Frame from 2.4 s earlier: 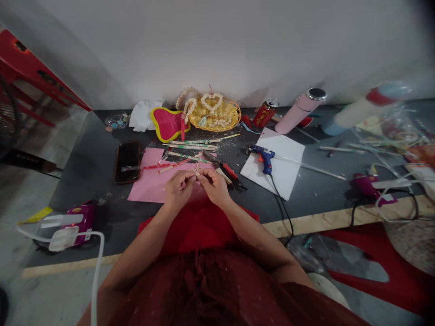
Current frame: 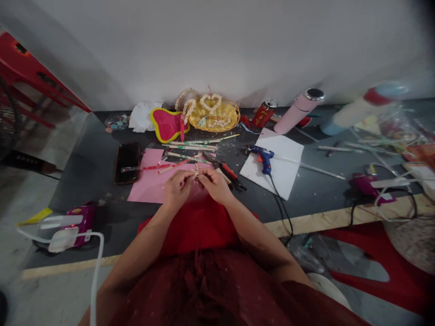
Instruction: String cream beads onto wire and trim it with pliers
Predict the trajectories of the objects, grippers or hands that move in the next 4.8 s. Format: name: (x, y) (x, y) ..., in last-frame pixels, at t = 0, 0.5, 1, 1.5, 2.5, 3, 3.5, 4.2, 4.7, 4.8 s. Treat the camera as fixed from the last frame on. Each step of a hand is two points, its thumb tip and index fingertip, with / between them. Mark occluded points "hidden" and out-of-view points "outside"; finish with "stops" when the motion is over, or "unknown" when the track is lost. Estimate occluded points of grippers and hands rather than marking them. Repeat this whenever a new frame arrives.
small cream bead piece: (196, 174) (197, 174) (196, 174) (196, 174) (196, 174) (196, 174) (196, 174) (196, 174) (194, 172) (186, 171)

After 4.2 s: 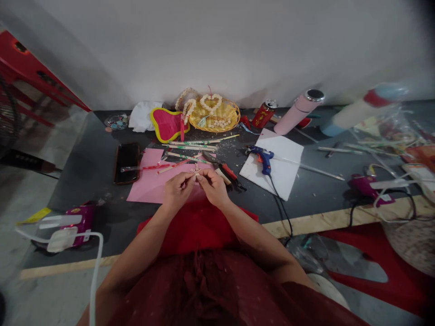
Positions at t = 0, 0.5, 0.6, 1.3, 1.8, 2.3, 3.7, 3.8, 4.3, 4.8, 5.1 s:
pliers with red and black handles: (223, 168) (223, 168) (223, 168) (220, 168) (225, 162) (207, 166) (202, 173) (202, 174) stops
small cream bead piece: (196, 174) (193, 173) (186, 171) (187, 171) (186, 170) (179, 163) (181, 169) (182, 170) (184, 172) stops
left hand: (195, 179)/(196, 177) (191, 176)/(192, 175) (188, 173)/(189, 173) (188, 174)/(189, 174) (188, 173)/(189, 173) (176, 165)/(178, 165) (184, 171)/(185, 172) (184, 172)/(186, 174) (185, 174)/(189, 179) (187, 174)/(189, 181) (187, 174)/(190, 175)
right hand: (198, 176)/(197, 177) (200, 176)/(197, 175) (201, 177)/(198, 176) (217, 176)/(219, 171) (222, 167)/(224, 169) (207, 179)/(201, 167) (206, 184)/(207, 163) (206, 185)/(205, 163) (212, 186)/(205, 166) stops

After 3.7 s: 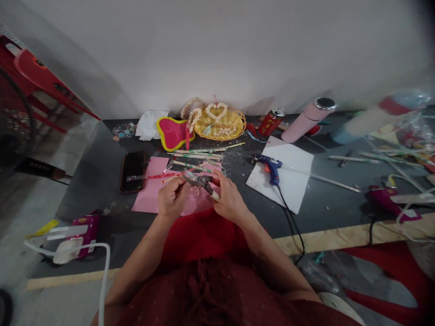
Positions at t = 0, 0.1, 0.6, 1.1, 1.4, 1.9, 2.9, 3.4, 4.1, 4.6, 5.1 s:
left hand: (189, 183)/(191, 184) (190, 184)/(191, 186) (191, 186)/(194, 192) (192, 187)/(195, 194) (192, 186)/(195, 187) (192, 187)/(198, 191) (193, 188)/(198, 190) (193, 189)/(199, 195) (192, 186)/(196, 186) (193, 188)/(196, 192) (192, 189)/(195, 199)
right hand: (211, 195)/(212, 173) (212, 196)/(211, 173) (218, 198)/(211, 176) (219, 197)/(211, 177) stops

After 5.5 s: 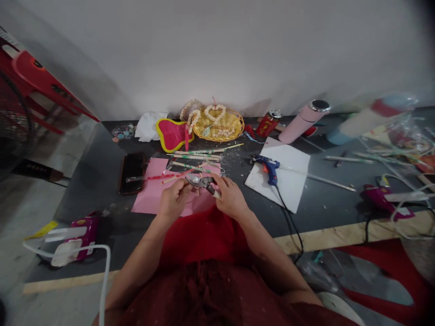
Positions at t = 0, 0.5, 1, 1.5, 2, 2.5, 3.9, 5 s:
pliers with red and black handles: (210, 187) (224, 173) (226, 177) stops
small cream bead piece: (190, 183) (192, 179) (203, 189) (205, 193) (202, 192) (193, 184) hidden hidden
left hand: (191, 186)/(195, 189) (192, 184)/(193, 181) (200, 193)/(205, 190) (201, 196)/(203, 195) (199, 192)/(201, 192) (193, 186)/(194, 184) (192, 185)/(194, 184) (193, 182)/(194, 178)
right hand: (217, 194)/(211, 175) (223, 182)/(229, 166) (214, 186)/(210, 197) (209, 191)/(207, 202) (216, 186)/(213, 197) (209, 192)/(205, 181) (212, 189)/(210, 184) (213, 192)/(205, 184)

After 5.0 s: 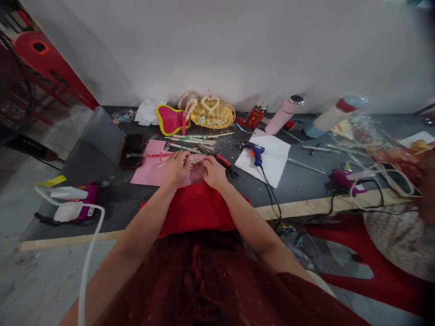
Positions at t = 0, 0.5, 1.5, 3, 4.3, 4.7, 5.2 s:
left hand: (189, 159)/(190, 156) (190, 158)/(191, 156) (193, 161)/(196, 158) (199, 165)/(201, 162) stops
right hand: (206, 170)/(200, 163) (207, 169)/(201, 160) (206, 164)/(201, 163) (204, 164)/(202, 163) (207, 161)/(205, 166) (204, 163)/(202, 162) (204, 164)/(202, 164)

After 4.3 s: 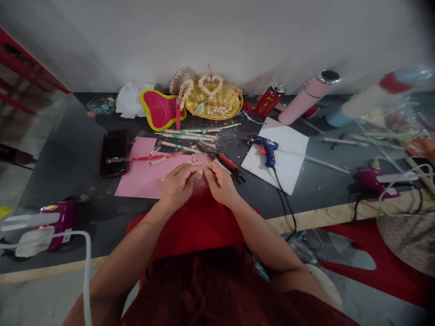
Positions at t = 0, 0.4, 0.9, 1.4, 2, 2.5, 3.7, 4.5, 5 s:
pliers with red and black handles: (221, 158) (221, 158) (221, 158) (221, 158) (221, 158) (221, 158) (217, 155) (217, 159) (204, 167)
small cream bead piece: (201, 172) (200, 171) (200, 170) (200, 171) (200, 171) (200, 171) (190, 164) (182, 160) (174, 159)
left hand: (198, 174)/(200, 173) (197, 173)/(200, 171) (197, 173)/(198, 172) (197, 174)/(197, 172) (197, 175)/(198, 173) (197, 175)/(197, 172) (191, 166)/(192, 167) (183, 162)/(183, 160) (179, 160)/(179, 158)
right hand: (206, 171)/(204, 176) (203, 173)/(200, 171) (203, 173)/(201, 172) (203, 173)/(201, 172) (203, 172)/(201, 172) (203, 173)/(201, 173) (217, 167)/(220, 162) (213, 174)/(206, 161) (215, 182)/(203, 168)

